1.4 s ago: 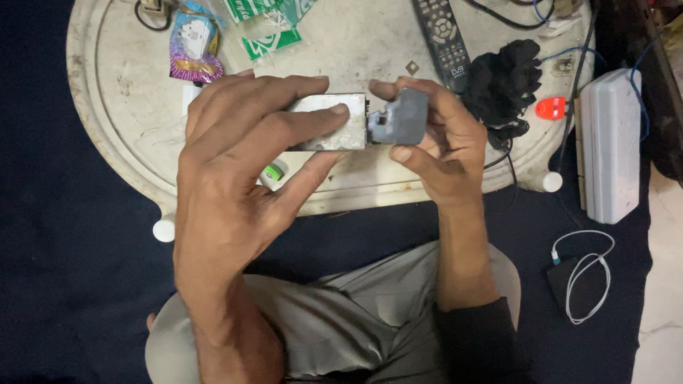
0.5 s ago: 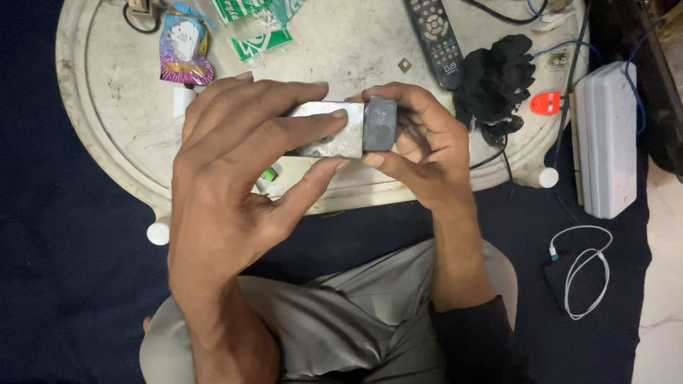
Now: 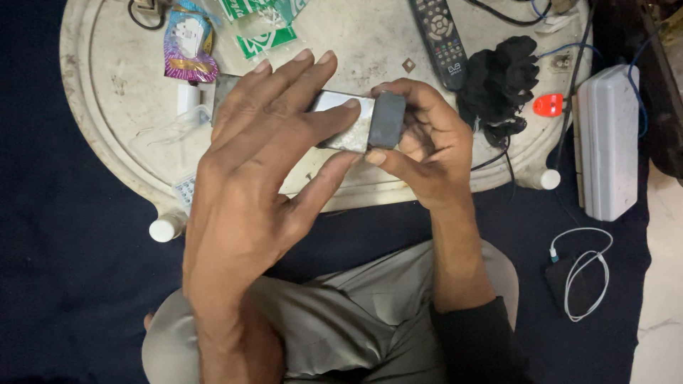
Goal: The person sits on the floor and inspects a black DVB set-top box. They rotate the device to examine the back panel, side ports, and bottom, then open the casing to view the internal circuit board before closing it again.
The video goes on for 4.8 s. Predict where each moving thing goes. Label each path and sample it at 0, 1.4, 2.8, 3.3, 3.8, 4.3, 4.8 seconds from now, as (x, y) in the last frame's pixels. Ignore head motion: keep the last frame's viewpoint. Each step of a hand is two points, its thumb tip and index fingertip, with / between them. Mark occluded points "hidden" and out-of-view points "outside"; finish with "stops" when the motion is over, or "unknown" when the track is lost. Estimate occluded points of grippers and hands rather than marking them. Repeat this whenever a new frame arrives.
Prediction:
black metal set-top box body: (326, 117) (317, 119) (300, 106) (310, 109) (308, 109) (302, 108) (281, 110)
dark gray set-top box front panel: (387, 121) (407, 112) (406, 116) (416, 118) (412, 116) (433, 114) (451, 112)
left hand: (361, 158)/(353, 106) (371, 150)/(324, 89) (380, 145)/(349, 82) (386, 143)/(356, 80) (381, 141)/(354, 80) (364, 133)/(325, 75) (337, 136)/(288, 79)
right hand: (367, 155)/(383, 95) (397, 145)/(413, 85) (394, 147)/(415, 92) (402, 148)/(427, 101) (399, 148)/(425, 102) (427, 135)/(450, 79) (452, 134)/(483, 76)

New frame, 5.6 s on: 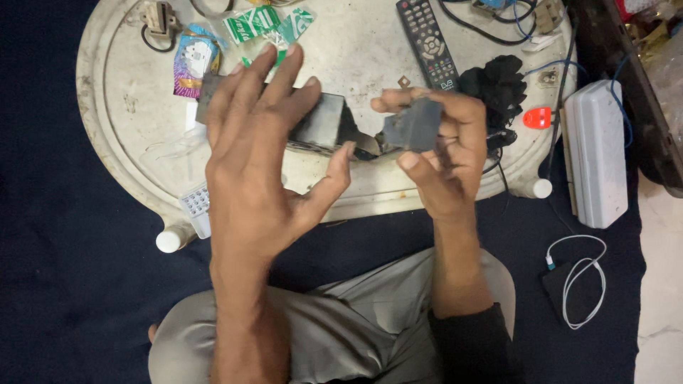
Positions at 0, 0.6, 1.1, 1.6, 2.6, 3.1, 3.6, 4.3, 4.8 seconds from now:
black metal set-top box body: (299, 119) (317, 127) (315, 124) (314, 123) (289, 114) (292, 119) (277, 110) (295, 119) (299, 115)
dark gray set-top box front panel: (414, 127) (392, 126) (386, 129) (380, 129) (424, 117) (398, 150) (353, 144) (378, 104) (366, 93)
left hand: (348, 145)/(310, 96) (365, 152)/(333, 95) (358, 147)/(327, 89) (344, 157)/(325, 93) (333, 141)/(300, 81) (330, 147)/(307, 77) (323, 157)/(334, 87) (320, 134)/(306, 75) (315, 139)/(305, 73)
right hand: (402, 154)/(424, 105) (382, 154)/(403, 106) (375, 158)/(402, 113) (371, 159)/(395, 112) (410, 143)/(437, 88) (388, 180)/(405, 114) (360, 167)/(370, 109) (397, 155)/(376, 137) (361, 161)/(397, 89)

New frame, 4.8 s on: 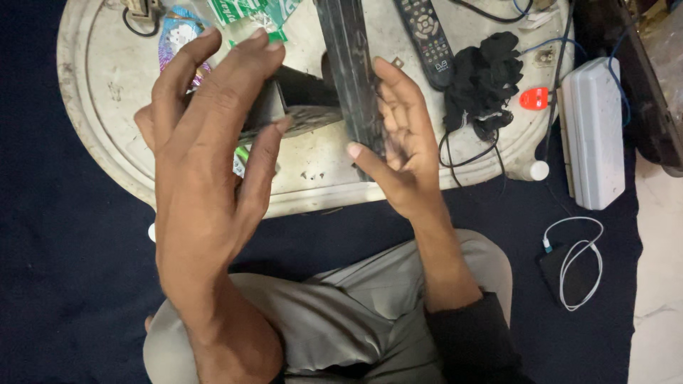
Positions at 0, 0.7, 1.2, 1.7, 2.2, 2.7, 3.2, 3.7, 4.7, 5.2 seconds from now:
black metal set-top box body: (272, 101) (232, 100) (236, 106) (242, 109) (239, 106) (244, 103) (253, 115) (268, 111) (266, 98) (268, 100)
dark gray set-top box front panel: (350, 77) (364, 110) (393, 107) (411, 96) (362, 109) (349, 108) (351, 112) (366, 117) (355, 111) (370, 107)
left hand: (292, 126)/(276, 54) (275, 140)/(278, 64) (275, 155)/(277, 70) (280, 151)/(278, 79) (292, 146)/(286, 81) (301, 139)/(288, 78) (303, 134)/(278, 98) (328, 132)/(277, 79) (330, 127)/(310, 82) (341, 139)/(319, 86)
right hand: (348, 150)/(383, 72) (348, 144)/(359, 92) (362, 150)/(368, 96) (367, 154)/(366, 109) (351, 154)/(356, 110) (347, 155)/(351, 103) (349, 156)/(353, 105) (347, 163)/(360, 84) (343, 152)/(362, 80) (346, 152)/(371, 73)

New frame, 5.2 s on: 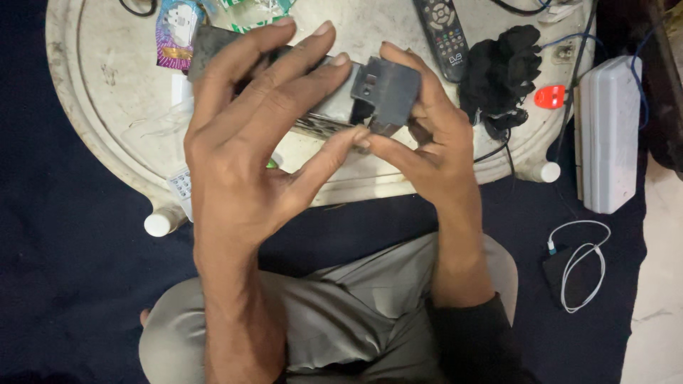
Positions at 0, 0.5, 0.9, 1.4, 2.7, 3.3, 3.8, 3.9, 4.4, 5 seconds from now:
black metal set-top box body: (283, 83) (289, 83) (295, 85) (298, 94) (309, 74) (293, 60) (292, 68) (290, 65) stops
dark gray set-top box front panel: (387, 95) (391, 96) (401, 100) (379, 96) (387, 95) (365, 87) (362, 86) (365, 88) (391, 100) (404, 104)
left hand: (359, 130)/(341, 69) (348, 125)/(345, 63) (353, 125)/(344, 71) (342, 125)/(323, 74) (285, 69)/(258, 35) (328, 102)/(324, 45) (369, 127)/(322, 48) (372, 130)/(329, 53) (356, 122)/(333, 53) (355, 116)/(327, 48)
right hand: (358, 142)/(391, 57) (366, 143)/(407, 52) (373, 144)/(402, 60) (355, 147)/(379, 66) (345, 133)/(379, 68) (329, 130)/(368, 74) (337, 136)/(369, 69) (341, 136)/(377, 60) (369, 144)/(381, 83) (374, 147)/(396, 79)

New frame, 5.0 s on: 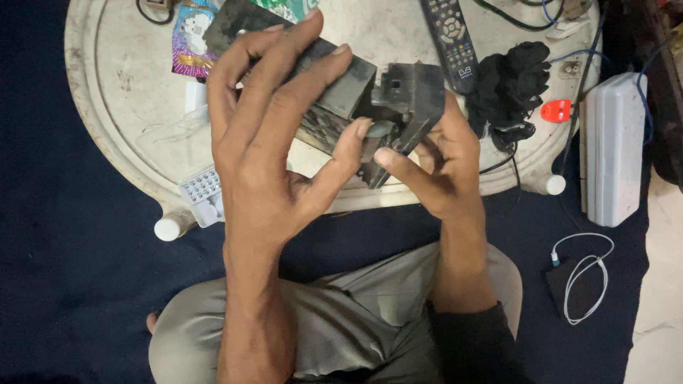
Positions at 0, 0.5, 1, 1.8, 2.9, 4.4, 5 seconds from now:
black metal set-top box body: (297, 75) (306, 88) (308, 99) (325, 136) (364, 127) (352, 137) (359, 141)
dark gray set-top box front panel: (411, 112) (404, 101) (405, 102) (331, 121) (344, 139) (322, 111) (323, 111)
left hand: (364, 126)/(338, 60) (367, 131)/(359, 61) (359, 131)/(254, 50) (273, 128)/(242, 80) (346, 169)/(356, 122) (381, 137)/(369, 95) (379, 135)/(389, 76)
right hand: (380, 154)/(403, 86) (370, 142)/(416, 71) (372, 139)/(413, 81) (319, 153)/(307, 91) (393, 162)/(436, 114) (397, 157)/(407, 148) (395, 159)/(408, 149)

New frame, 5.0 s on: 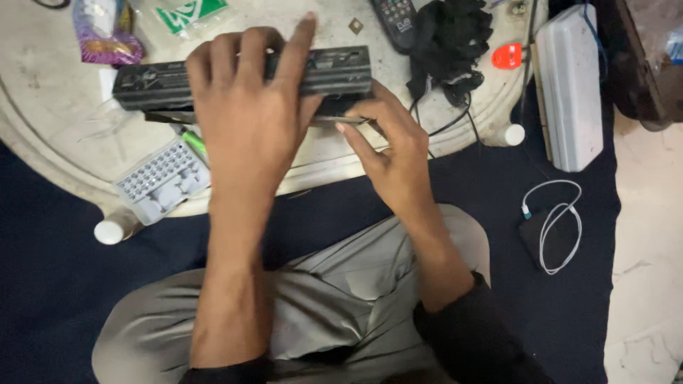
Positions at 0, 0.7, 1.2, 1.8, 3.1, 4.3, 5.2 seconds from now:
black metal set-top box body: (299, 112) (209, 114) (269, 119) (274, 117) (285, 123) (217, 92) (244, 94)
dark gray set-top box front panel: (243, 80) (243, 83) (243, 89) (247, 88) (247, 101) (237, 125) (236, 122)
left hand: (315, 101)/(307, 30) (307, 91)/(334, 39) (287, 115)/(258, 60) (299, 115)/(267, 54) (278, 123)/(282, 79) (298, 124)/(305, 104) (300, 140)/(303, 103)
right hand: (342, 126)/(353, 114) (342, 126)/(350, 107) (344, 128)/(339, 110) (341, 130)/(335, 112) (341, 130)/(364, 73) (347, 96)/(341, 89) (361, 108)/(347, 76)

